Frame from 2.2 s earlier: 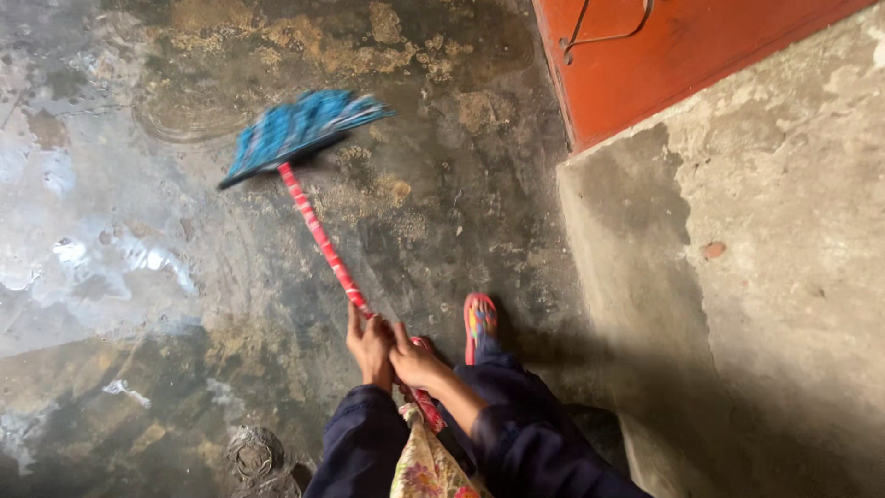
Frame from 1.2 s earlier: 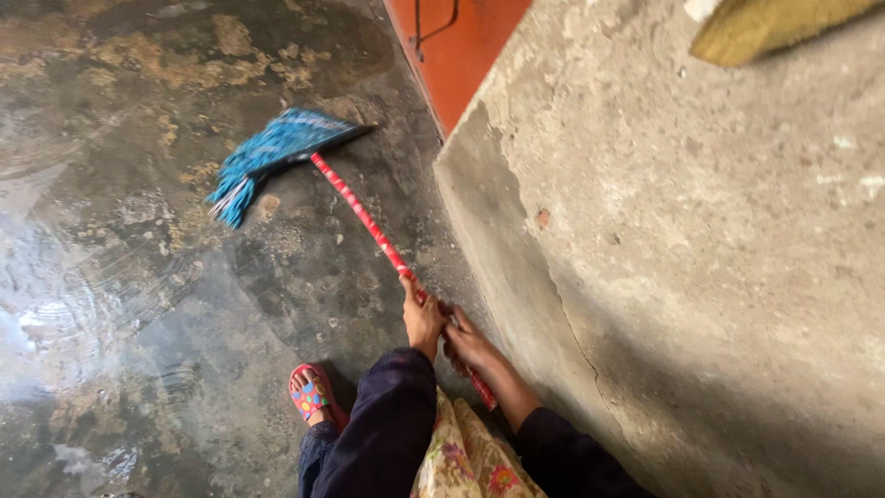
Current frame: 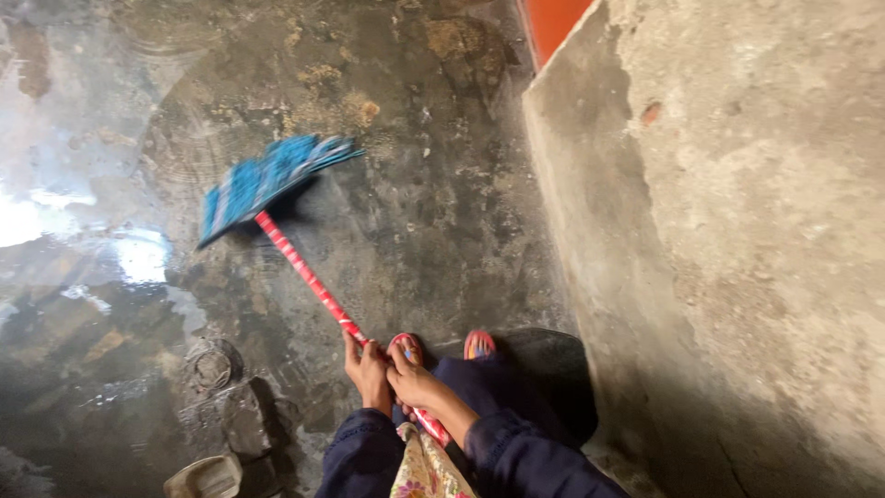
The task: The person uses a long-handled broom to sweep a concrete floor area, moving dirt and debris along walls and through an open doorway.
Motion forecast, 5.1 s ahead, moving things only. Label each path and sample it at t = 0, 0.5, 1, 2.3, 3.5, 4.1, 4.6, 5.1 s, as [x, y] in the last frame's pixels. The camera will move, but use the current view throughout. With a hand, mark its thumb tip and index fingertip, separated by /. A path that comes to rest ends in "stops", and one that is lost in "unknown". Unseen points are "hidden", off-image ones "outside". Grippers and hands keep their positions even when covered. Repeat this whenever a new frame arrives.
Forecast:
blue string mop with red handle: [297, 263] [433, 262] [544, 290] [496, 390] outside outside outside [726, 476]
left hand: [373, 342]/[346, 328] [506, 348]/[477, 326] [581, 401]/[556, 368] outside/[545, 482] outside [457, 471]/[472, 477] [526, 427]/[533, 464] [700, 371]/[693, 346]
right hand: [389, 366]/[389, 347] [517, 375]/[521, 355] [602, 437]/[587, 424] outside outside outside outside [883, 487]/[833, 383]

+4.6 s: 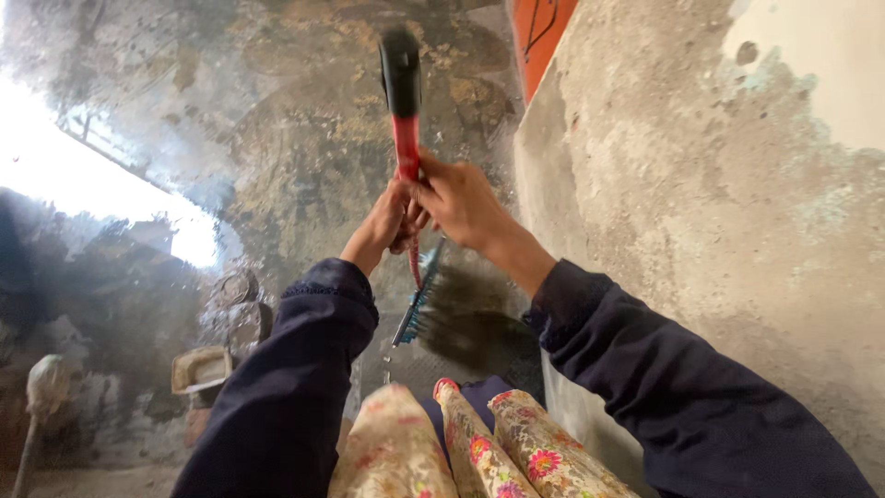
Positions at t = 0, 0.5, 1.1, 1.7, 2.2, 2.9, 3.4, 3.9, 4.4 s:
blue string mop with red handle: [412, 235] [468, 156] outside outside outside [31, 30] [81, 159] [115, 312] [239, 306]
left hand: [404, 179]/[410, 216] [474, 128]/[468, 110] outside outside outside [9, 61]/outside [40, 180]/[38, 191] [133, 317]/[121, 330] [249, 287]/[249, 307]
right hand: [409, 181]/[404, 172] [460, 72]/[463, 58] outside outside outside outside [43, 182]/[13, 182] [124, 295]/[99, 303] [236, 260]/[227, 278]

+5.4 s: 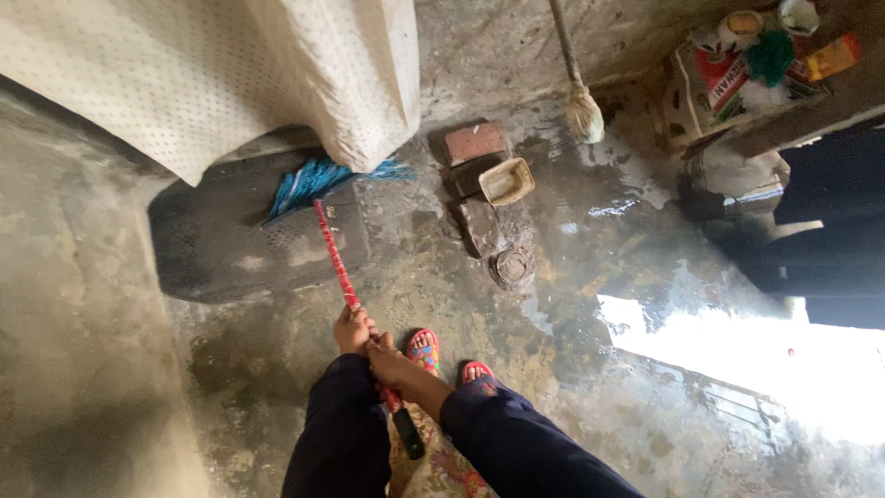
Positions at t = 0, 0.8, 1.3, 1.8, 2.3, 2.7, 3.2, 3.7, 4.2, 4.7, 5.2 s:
blue string mop with red handle: [339, 263] [416, 312] [438, 379] [477, 433] [580, 481] [618, 490] [680, 451] [837, 401] [791, 375] [703, 325] [743, 288]
left hand: [362, 305]/[357, 304] [447, 386]/[442, 383] [466, 456]/[460, 444] outside/[500, 496] outside outside outside/[677, 483] [831, 465]/[807, 439] [773, 435]/[764, 427] [713, 389]/[702, 378] [775, 349]/[754, 336]
right hand: [369, 350]/[369, 354] [449, 430]/[453, 438] outside outside outside outside outside outside [800, 484]/[788, 489] [732, 458]/[717, 433] [816, 415]/[808, 389]

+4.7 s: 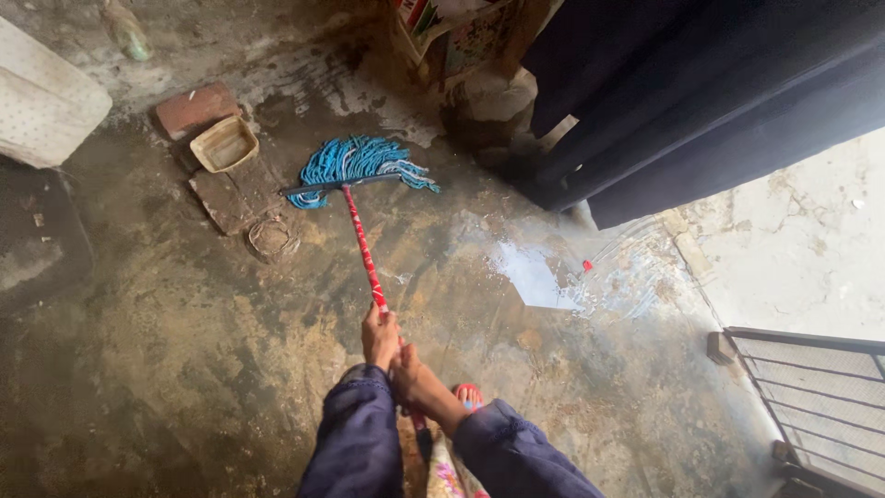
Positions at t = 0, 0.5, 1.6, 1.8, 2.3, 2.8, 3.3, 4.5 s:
blue string mop with red handle: [364, 246] [420, 200] [471, 157] [417, 163] [321, 122] [300, 93] [349, 123] [373, 66]
left hand: [394, 313]/[390, 305] [476, 258]/[461, 250] [492, 224]/[488, 218] [447, 230]/[443, 225] [347, 180]/[345, 179] [330, 139]/[328, 137] [406, 200]/[392, 191] [418, 138]/[402, 128]
right hand: [396, 382]/[390, 359] [500, 316]/[490, 291] [497, 269]/[486, 283] [449, 298]/[451, 290] [350, 243]/[352, 235] [341, 208]/[340, 191] [423, 252]/[420, 235] [430, 153]/[433, 155]

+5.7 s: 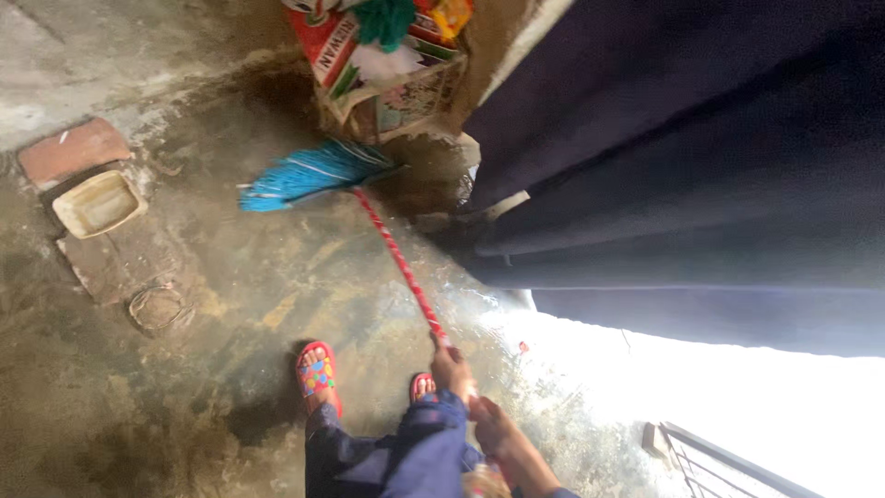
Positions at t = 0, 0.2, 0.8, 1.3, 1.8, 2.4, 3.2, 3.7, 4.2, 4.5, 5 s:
blue string mop with red handle: [394, 252] [460, 248] [477, 290] [274, 394] [405, 411] [572, 420] outside outside [710, 497] outside outside
left hand: [453, 345]/[427, 326] [507, 330]/[488, 308] [487, 384]/[472, 360] [337, 492]/[317, 470] [473, 478]/[445, 457] outside/[573, 493] outside outside outside outside outside
right hand: [475, 402]/[469, 414] [530, 385]/[523, 397] [488, 444]/[478, 459] outside outside outside outside outside outside outside outside

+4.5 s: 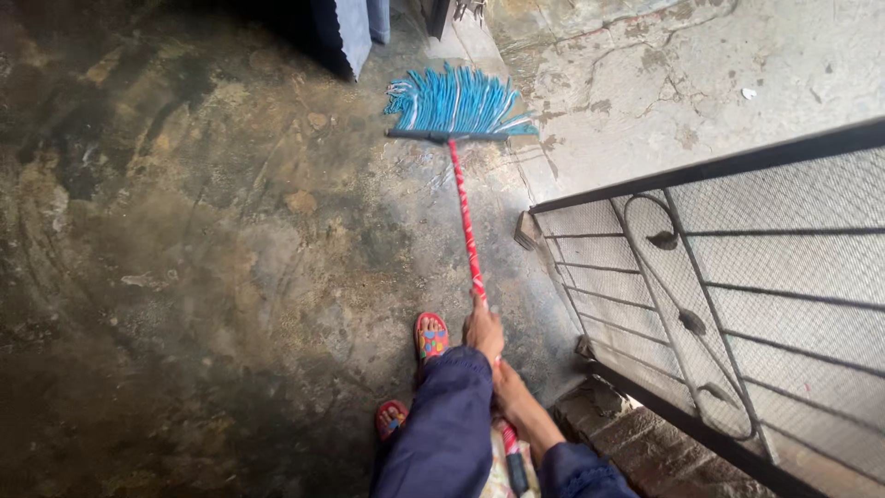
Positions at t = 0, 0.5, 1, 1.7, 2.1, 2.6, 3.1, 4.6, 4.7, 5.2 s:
blue string mop with red handle: [465, 214] [359, 298] [297, 390] [519, 328] [517, 341] [372, 390] outside outside outside outside
left hand: [495, 314]/[473, 288] [390, 405]/[375, 383] [376, 459]/[349, 444] [570, 421]/[538, 394] [533, 420]/[510, 391] [397, 468]/[379, 445] outside outside outside outside
right hand: [493, 360]/[479, 373] [393, 461]/[392, 458] outside [579, 464]/[576, 478] [528, 478]/[520, 478] outside outside outside outside outside

